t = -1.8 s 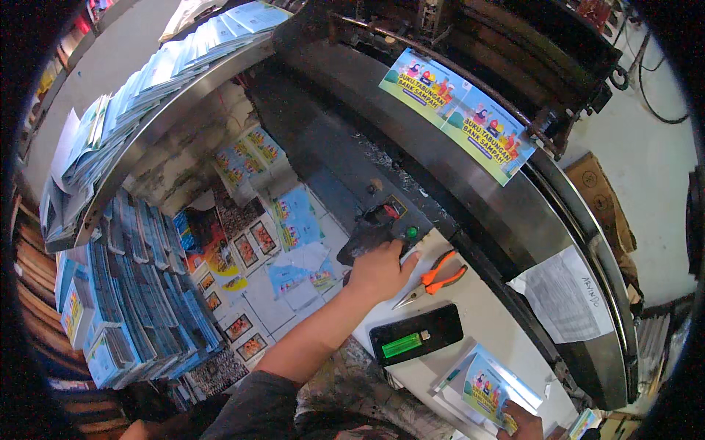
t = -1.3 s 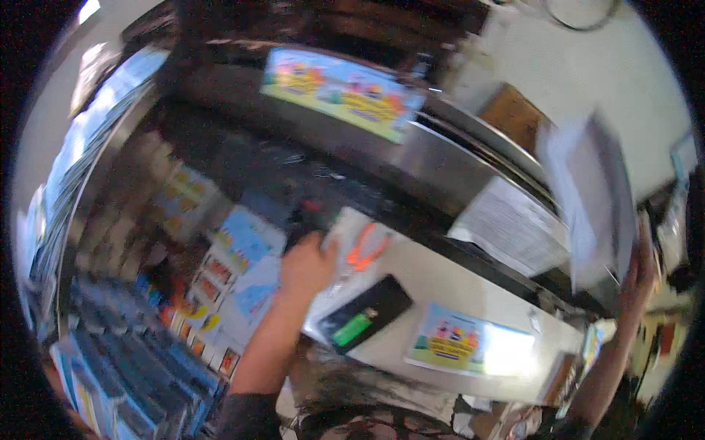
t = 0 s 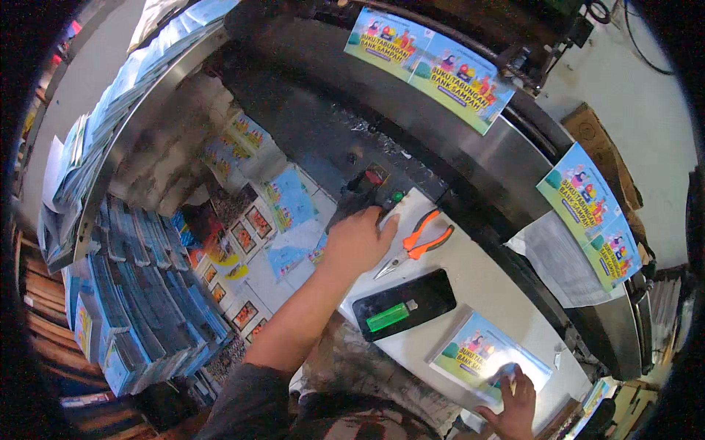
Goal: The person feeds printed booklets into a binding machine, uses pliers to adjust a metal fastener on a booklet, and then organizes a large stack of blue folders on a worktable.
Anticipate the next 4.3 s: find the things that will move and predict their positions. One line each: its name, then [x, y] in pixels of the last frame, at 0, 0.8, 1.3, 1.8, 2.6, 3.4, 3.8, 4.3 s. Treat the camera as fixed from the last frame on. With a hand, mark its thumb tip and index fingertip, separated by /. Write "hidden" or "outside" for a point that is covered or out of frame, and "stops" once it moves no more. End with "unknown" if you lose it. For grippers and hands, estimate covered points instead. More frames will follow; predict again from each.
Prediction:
colorful printed booklet: [488, 360] [497, 371] [622, 161] [415, 64] [415, 64] [415, 64] [415, 64] hidden
colorful printed booklet: hidden hidden [491, 359] [491, 359] [632, 282] [583, 205] stops
right hand: [493, 400]/[508, 374] [549, 390]/[550, 382] [637, 241]/[639, 214] [491, 402]/[517, 363] [631, 336]/[645, 317] [483, 404]/[497, 374] [482, 408]/[499, 380] unknown

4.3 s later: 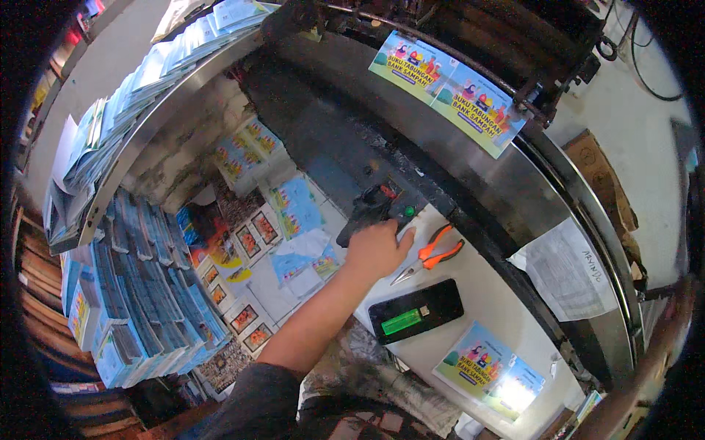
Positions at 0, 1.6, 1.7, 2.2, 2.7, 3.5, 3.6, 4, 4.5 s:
colorful printed booklet: [490, 371] hidden [641, 192] [454, 96] [454, 96] [454, 96] [454, 96] [454, 96] hidden
colorful printed booklet: hidden [481, 381] [481, 381] [481, 381] [479, 383] [581, 225] stops
colorful printed booklet: hidden hidden hidden hidden hidden [478, 384] [478, 384] [475, 390] [672, 240]

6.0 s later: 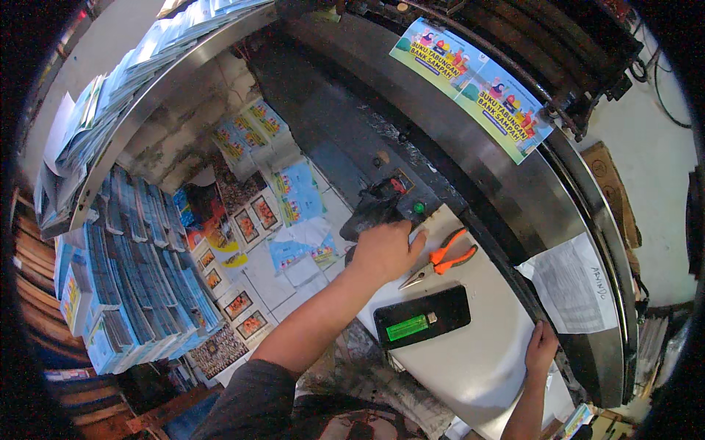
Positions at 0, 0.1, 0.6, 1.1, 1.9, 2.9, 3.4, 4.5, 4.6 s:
colorful printed booklet: [471, 90] [471, 90] [468, 88] [352, 155] [450, 434] outside outside outside outside
left hand: [422, 235]/[404, 238] [423, 236]/[405, 238] [425, 62]/[428, 74] [292, 196]/[296, 178] outside/[382, 415] outside outside outside outside
right hand: [542, 323]/[539, 324] [542, 323]/[539, 325] [540, 324]/[538, 327] [535, 325]/[544, 318] [517, 416]/[527, 396] outside/[519, 428] outside outside outside

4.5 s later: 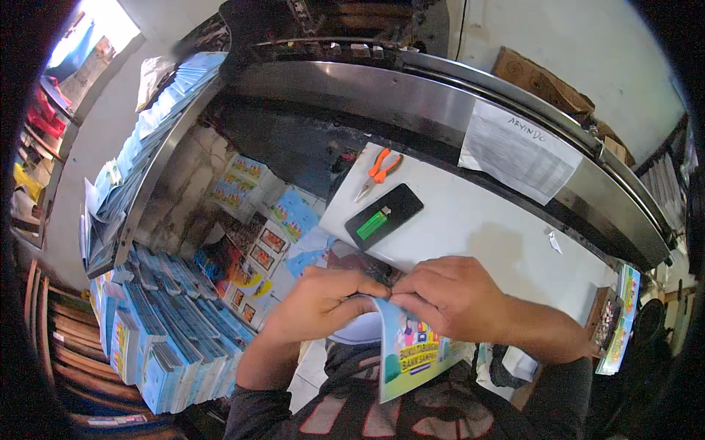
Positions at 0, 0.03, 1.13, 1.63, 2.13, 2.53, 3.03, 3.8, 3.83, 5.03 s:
colorful printed booklet: [410, 346] [410, 347] [420, 290] [425, 291] [417, 291] [428, 283] [431, 284] [430, 290] [431, 290] [417, 313]
left hand: [373, 306]/[380, 293] [375, 304]/[382, 291] [413, 263]/[411, 256] [421, 267]/[416, 263] [403, 260]/[399, 258] [425, 267]/[420, 264] [431, 270]/[427, 268] [427, 275]/[422, 272] [427, 276]/[423, 272] [383, 307]/[387, 294]
right hand: [400, 306]/[400, 293] [400, 304]/[401, 292] [423, 283]/[434, 273] [417, 286]/[432, 278] [457, 298]/[464, 290] [425, 287]/[442, 274] [428, 288]/[445, 277] [428, 295]/[440, 284] [428, 294]/[440, 283] [414, 168]/[403, 153]

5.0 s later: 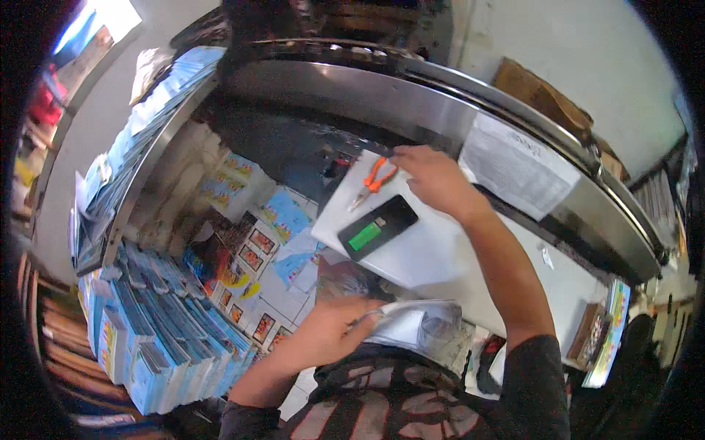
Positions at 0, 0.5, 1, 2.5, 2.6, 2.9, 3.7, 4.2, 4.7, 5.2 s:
colorful printed booklet: [410, 327] [387, 291] [413, 286] [368, 323] [365, 323] [443, 190] [512, 125] [512, 125] [512, 125] [367, 83]
orange-handled pliers: [373, 184] [442, 149] [432, 298] [377, 185] stops
left hand: [377, 322]/[382, 308] [365, 271]/[358, 283] [392, 259]/[390, 275] [324, 306]/[333, 290] [311, 294]/[320, 279] [319, 228]/[314, 193] [315, 209]/[310, 195] [346, 195]/[332, 181] [327, 147]/[325, 146] [317, 77]/[325, 83]
right hand: [413, 179]/[403, 164] [445, 173]/[454, 155] [436, 322]/[444, 303] [413, 242]/[404, 187] [438, 313]/[416, 235] [544, 205]/[527, 170] [495, 212]/[500, 216] [506, 217]/[509, 224] stops

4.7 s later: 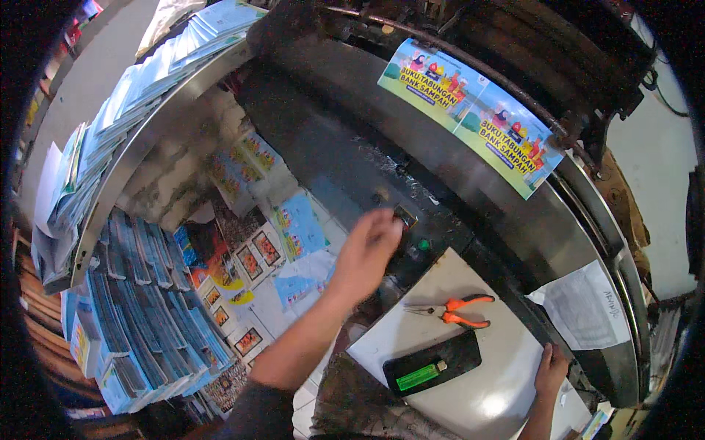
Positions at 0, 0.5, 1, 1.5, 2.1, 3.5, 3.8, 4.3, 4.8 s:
colorful printed booklet: [470, 117] [456, 114] outside outside outside outside [114, 393] outside [248, 29]
left hand: [398, 230]/[389, 213] [409, 98]/[414, 110] [188, 416]/[179, 379] outside outside outside [68, 371]/[61, 356] [44, 222]/[52, 205] [115, 131]/[97, 152]
right hand: [550, 344]/[549, 353] [548, 344]/[547, 350] [527, 358]/[572, 334] [494, 439]/[510, 408] outside/[505, 411] outside/[420, 431] [195, 405]/[212, 379] outside [252, 38]/[272, 21]

